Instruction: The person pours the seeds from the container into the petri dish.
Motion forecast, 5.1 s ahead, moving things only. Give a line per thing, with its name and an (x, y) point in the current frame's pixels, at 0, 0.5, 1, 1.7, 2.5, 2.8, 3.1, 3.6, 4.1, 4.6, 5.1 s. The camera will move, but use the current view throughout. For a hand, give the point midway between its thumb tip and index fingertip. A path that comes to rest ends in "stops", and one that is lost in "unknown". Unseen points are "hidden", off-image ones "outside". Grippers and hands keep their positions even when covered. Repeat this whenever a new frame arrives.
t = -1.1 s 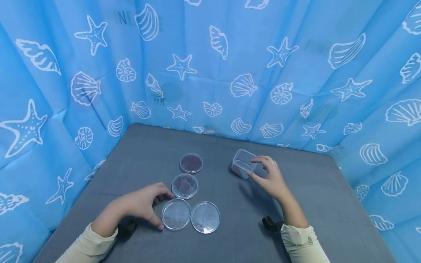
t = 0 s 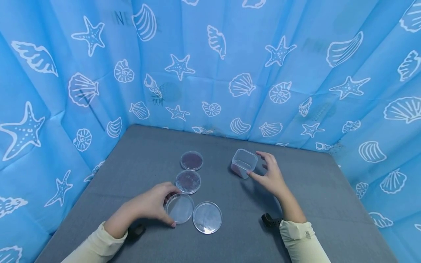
clear plastic seed container: (243, 164) (244, 163) (240, 164) (214, 170) (199, 178) (199, 180) (198, 182) (197, 182) (197, 182) (199, 182) (207, 177)
clear petri dish base: (179, 208) (183, 200) stops
left hand: (183, 209) (186, 201) stops
right hand: (256, 162) (254, 162) (249, 163) (223, 169) (206, 180) (202, 183) (199, 185) (197, 185) (196, 186) (201, 185) (214, 176)

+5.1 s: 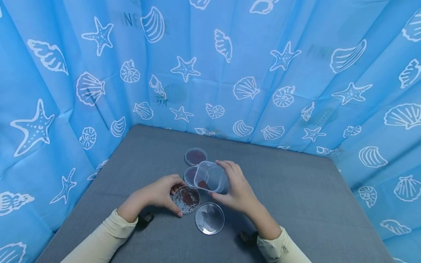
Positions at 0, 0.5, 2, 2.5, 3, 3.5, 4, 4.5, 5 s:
clear plastic seed container: (211, 178) (233, 172) stops
clear petri dish lid: (210, 218) (210, 218) (210, 219) (211, 217) (216, 203) (210, 202) (195, 200) (189, 199) (187, 200)
right hand: (218, 177) (242, 167) (218, 218) (220, 214) (224, 199) (206, 200) (200, 199) (196, 202) (195, 205)

